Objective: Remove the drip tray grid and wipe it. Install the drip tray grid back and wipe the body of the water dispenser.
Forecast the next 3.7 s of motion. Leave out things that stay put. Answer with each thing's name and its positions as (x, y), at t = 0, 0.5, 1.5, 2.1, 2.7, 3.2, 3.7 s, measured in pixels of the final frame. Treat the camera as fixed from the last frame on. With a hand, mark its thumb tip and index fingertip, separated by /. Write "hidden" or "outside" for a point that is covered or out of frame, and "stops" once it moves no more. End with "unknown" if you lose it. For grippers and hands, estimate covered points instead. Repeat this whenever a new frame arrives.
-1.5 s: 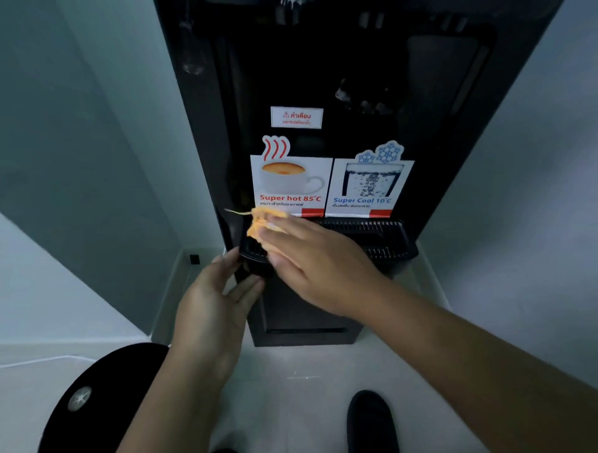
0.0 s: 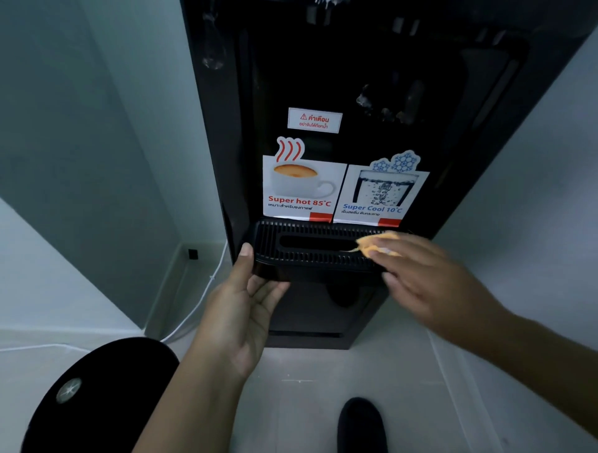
orange cleaning cloth: (377, 246) (285, 238) (398, 242) (396, 238) outside hidden hidden
left hand: (251, 245)/(272, 248) (246, 247)/(276, 248) (250, 244)/(269, 249) (250, 244)/(272, 247) (191, 163)/(204, 180) unknown
right hand: (389, 270)/(370, 250) (293, 249)/(283, 226) (390, 244)/(391, 243) (390, 238)/(381, 229) (552, 68)/(543, 57) unknown

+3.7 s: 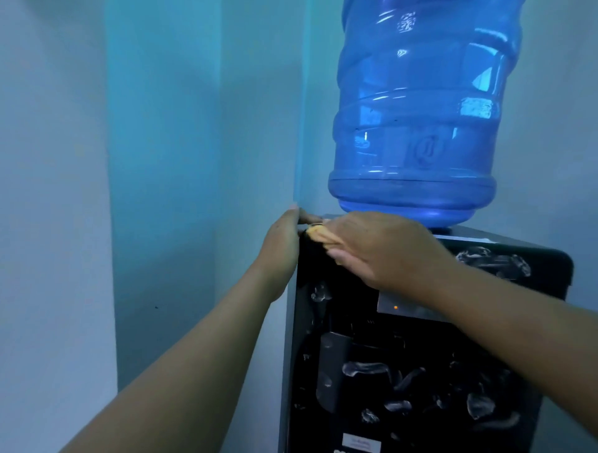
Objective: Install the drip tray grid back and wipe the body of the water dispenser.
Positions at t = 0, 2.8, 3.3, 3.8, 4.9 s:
orange cleaning cloth: (325, 235) hidden (477, 249) (515, 262) (345, 246)
left hand: (294, 208)/(320, 228) (332, 199)/(328, 219) (330, 203)/(334, 223) (325, 206)/(322, 225) (312, 214)/(339, 226)

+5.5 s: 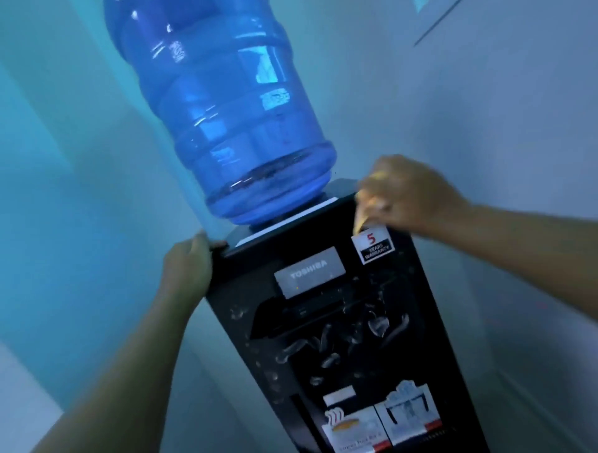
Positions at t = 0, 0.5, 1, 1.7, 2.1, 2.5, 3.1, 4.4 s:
orange cleaning cloth: (369, 203) (301, 237) (265, 307) (286, 307) (355, 284) (261, 320) (259, 335) (300, 357)
left hand: (198, 228)/(227, 240) (223, 231)/(232, 238) (226, 228)/(234, 237) (224, 226)/(231, 244) (226, 226)/(230, 240) (225, 225)/(228, 239) (227, 226)/(232, 237) (225, 215)/(228, 228)
right hand: (363, 209)/(367, 199) (299, 240)/(284, 220) (256, 306)/(259, 286) (257, 321)/(276, 317) (352, 288)/(359, 287) (241, 337)/(252, 337) (254, 360)/(247, 347) (320, 367)/(284, 365)

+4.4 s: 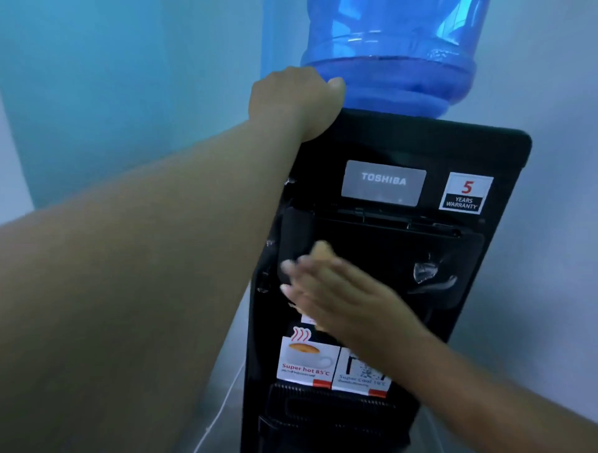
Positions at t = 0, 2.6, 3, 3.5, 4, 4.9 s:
orange cleaning cloth: (316, 276) hidden (346, 274) (437, 168) (428, 172) (460, 179)

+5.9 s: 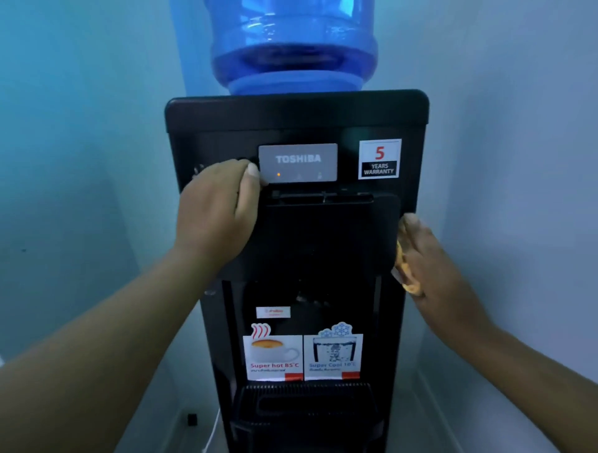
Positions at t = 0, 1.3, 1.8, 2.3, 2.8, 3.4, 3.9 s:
orange cleaning cloth: (405, 267) (450, 237) (343, 243) (316, 241) (387, 232) (340, 287) (309, 302)
left hand: (246, 166)/(258, 187) (245, 153)/(259, 175) (235, 144)/(260, 170) (247, 141)/(261, 167) (262, 151)/(254, 172) (256, 152)/(250, 172) (252, 151)/(243, 183)
right hand: (409, 262)/(391, 230) (451, 217)/(452, 193) (356, 246)/(333, 223) (320, 238)/(298, 230) (388, 243)/(398, 200) (337, 299)/(346, 264) (317, 302)/(302, 273)

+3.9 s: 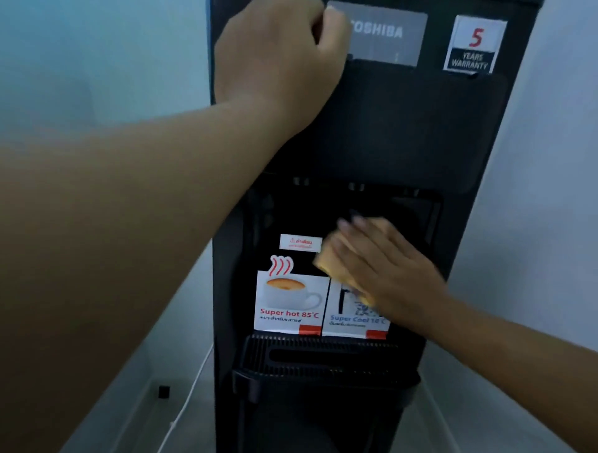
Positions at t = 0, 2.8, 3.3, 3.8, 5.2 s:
orange cleaning cloth: (341, 263) hidden hidden (422, 343) (355, 116)

